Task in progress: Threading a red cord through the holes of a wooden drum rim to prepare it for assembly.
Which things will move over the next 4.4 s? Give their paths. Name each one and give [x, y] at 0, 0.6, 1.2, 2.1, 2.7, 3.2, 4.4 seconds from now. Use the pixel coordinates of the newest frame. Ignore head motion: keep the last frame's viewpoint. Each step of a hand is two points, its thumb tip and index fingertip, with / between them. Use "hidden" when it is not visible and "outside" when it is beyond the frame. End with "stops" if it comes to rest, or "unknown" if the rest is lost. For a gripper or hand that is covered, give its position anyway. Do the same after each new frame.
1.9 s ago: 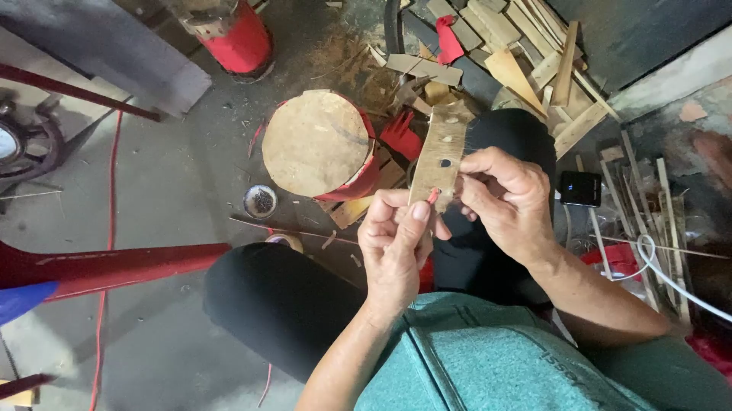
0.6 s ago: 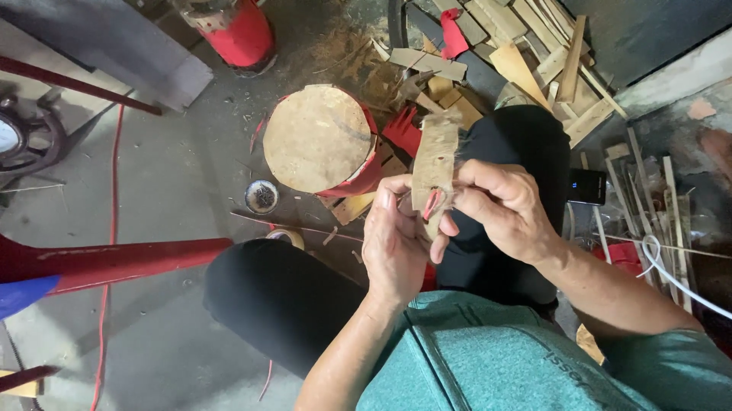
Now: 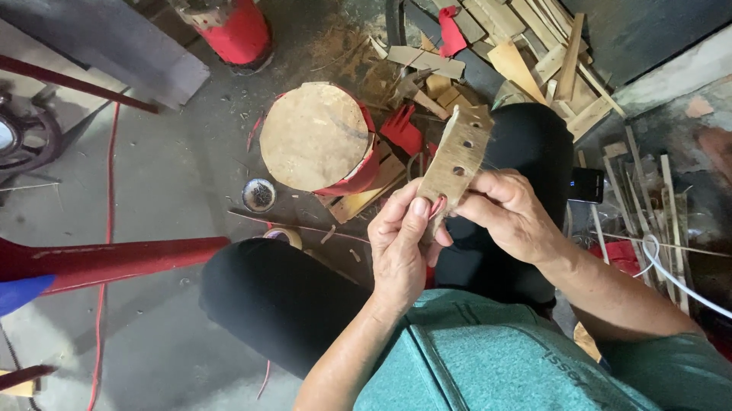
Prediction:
tan perforated drum rim: [454, 163] [455, 160] [450, 158] [450, 157] [456, 156] [454, 154] [477, 159]
thin red cord: [437, 207] [437, 206] [446, 199] [447, 199] [451, 201] [447, 194] [459, 209]
left hand: [416, 202]/[426, 175] [414, 199]/[436, 188] [420, 200]/[440, 189] [427, 203]/[437, 200] [433, 204]/[442, 203] [430, 196]/[439, 195] [445, 209]/[455, 191]
right hand: [447, 195]/[455, 214] [458, 198]/[458, 204] [470, 172]/[468, 179] [470, 184]/[469, 183] [475, 174]/[481, 178] [461, 185]/[462, 180] [472, 208]/[469, 197]

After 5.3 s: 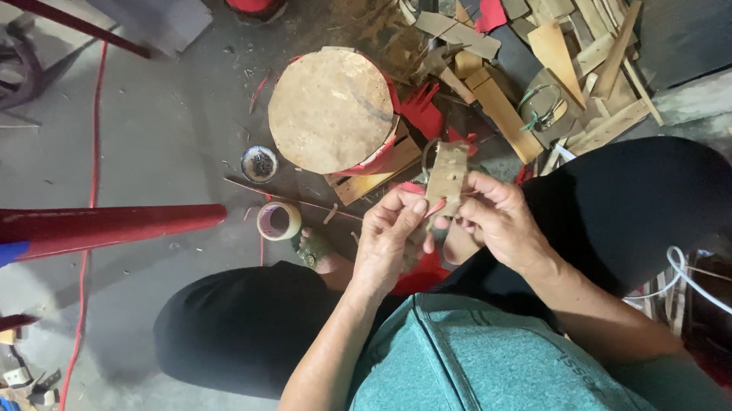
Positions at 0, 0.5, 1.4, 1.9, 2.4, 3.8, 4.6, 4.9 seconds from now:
tan perforated drum rim: [446, 179] [405, 193] [405, 194] [401, 189] [407, 191] [411, 189] [404, 184] [414, 189]
thin red cord: [436, 208] [411, 216] [412, 220] [407, 223] [399, 220] [395, 219] [409, 216] [404, 214]
left hand: [418, 201]/[426, 205] [396, 226]/[406, 212] [401, 236]/[402, 212] [396, 223]/[401, 221] [385, 222]/[393, 220] [375, 214]/[383, 216] [401, 224]/[402, 219] [391, 218]/[394, 216]
right hand: [455, 206]/[452, 201] [428, 209]/[425, 202] [429, 206]/[427, 207] [417, 210]/[420, 218] [417, 213]/[417, 215] [448, 192]/[448, 190] [418, 211]/[426, 215] [430, 203]/[431, 216]

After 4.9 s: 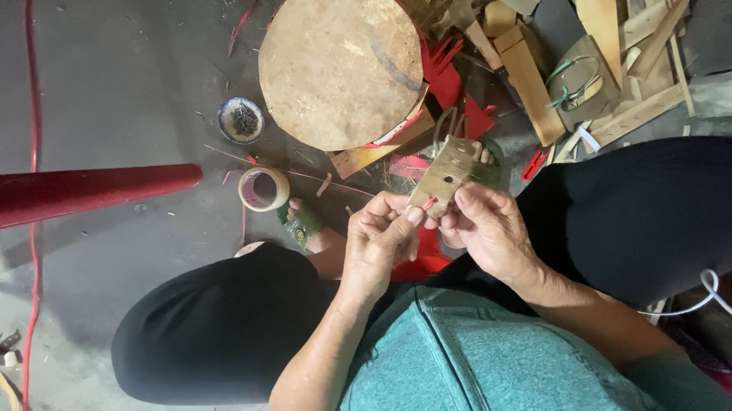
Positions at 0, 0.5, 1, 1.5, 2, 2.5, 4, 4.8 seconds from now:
left hand: [416, 210]/[419, 207] [405, 204]/[416, 202] [407, 198]/[412, 205] [411, 194]/[417, 201] [409, 191]/[415, 203] [409, 186]/[415, 201] [411, 190]/[417, 197] [422, 192]/[425, 193]
right hand: [457, 193]/[456, 207] [443, 194]/[444, 204] [441, 202]/[443, 208] [442, 196]/[443, 203] [435, 193]/[429, 181] [425, 196]/[423, 189] [450, 184]/[445, 179] [450, 185]/[448, 176]

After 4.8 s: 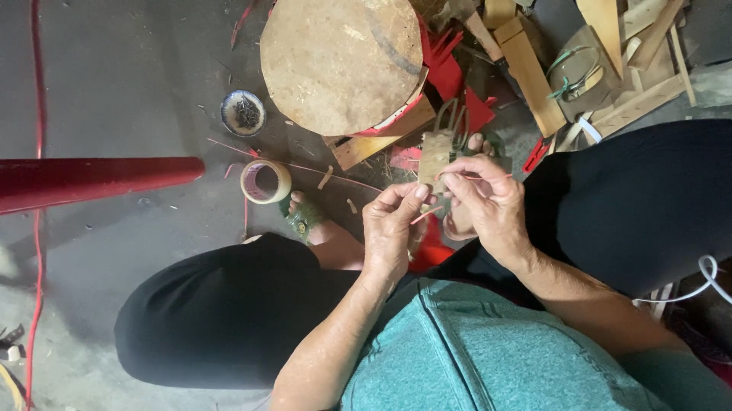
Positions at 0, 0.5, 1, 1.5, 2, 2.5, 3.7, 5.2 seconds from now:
tan perforated drum rim: [433, 167] [430, 164] [421, 164] [413, 162] [408, 162] [407, 163] [406, 160] [412, 157]
thin red cord: [436, 194] [432, 191] [422, 197] [420, 196] [414, 191] [412, 192] [413, 185] [420, 189]
left hand: [422, 188]/[424, 190] [418, 185]/[422, 190] [409, 180]/[415, 182] [417, 182]/[417, 181] [408, 181]/[409, 177] [418, 186]/[411, 176] [403, 180]/[408, 173] [395, 176]/[407, 180]
right hand: [449, 181]/[447, 172] [457, 168]/[449, 161] [437, 188]/[431, 184] [429, 196]/[426, 192] [427, 198]/[427, 191] [426, 193]/[426, 190] [430, 191]/[434, 190] [428, 199]/[428, 197]

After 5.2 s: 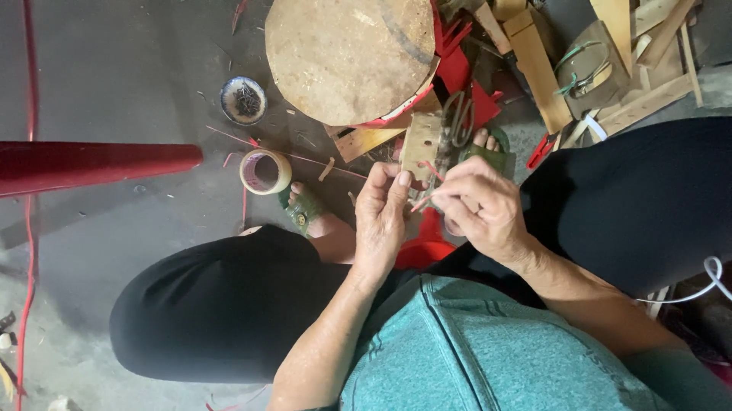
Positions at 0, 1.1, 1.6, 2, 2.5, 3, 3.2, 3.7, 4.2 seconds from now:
tan perforated drum rim: [420, 153] [443, 155] [448, 157] [406, 172] [422, 195] [458, 207] [474, 199] [458, 126] [329, 91]
thin red cord: [428, 185] [449, 184] [452, 180] [443, 196] [452, 222] [490, 231] [466, 218] [521, 251] [419, 142]
left hand: [403, 172]/[414, 176] [419, 187]/[428, 194] [443, 200]/[437, 196] [433, 212]/[432, 207] [453, 240]/[447, 214] [497, 259]/[472, 199] [481, 250]/[459, 198] [504, 218]/[422, 29] [435, 133]/outside
right hand: [436, 195]/[436, 193] [482, 159]/[484, 160] [488, 158]/[492, 155] [451, 210]/[423, 162] [448, 205]/[456, 211] [473, 203]/[475, 203] [474, 213]/[476, 215] [496, 218]/[525, 48] [444, 155]/[418, 132]

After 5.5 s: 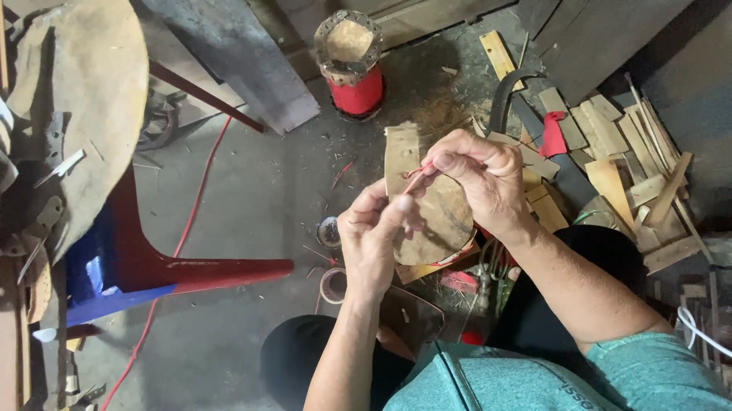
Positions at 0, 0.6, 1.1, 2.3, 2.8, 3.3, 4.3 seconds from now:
tan perforated drum rim: [404, 171] [406, 174] [407, 174] [394, 158] [395, 162] [397, 162] [353, 156]
thin red cord: [416, 177] [421, 181] [425, 179] [395, 170] [401, 176] [416, 178] [355, 167]
left hand: [412, 198]/[408, 178] [398, 195]/[408, 196] [414, 200]/[413, 196] [383, 186]/[383, 185] [390, 189]/[388, 187] [402, 192]/[400, 190] [345, 181]/[348, 179]
right hand: [436, 154]/[430, 165] [433, 153]/[429, 163] [435, 153]/[432, 165] [400, 216]/[401, 208] [452, 138]/[442, 142] [435, 159]/[438, 150] [391, 228]/[408, 233]

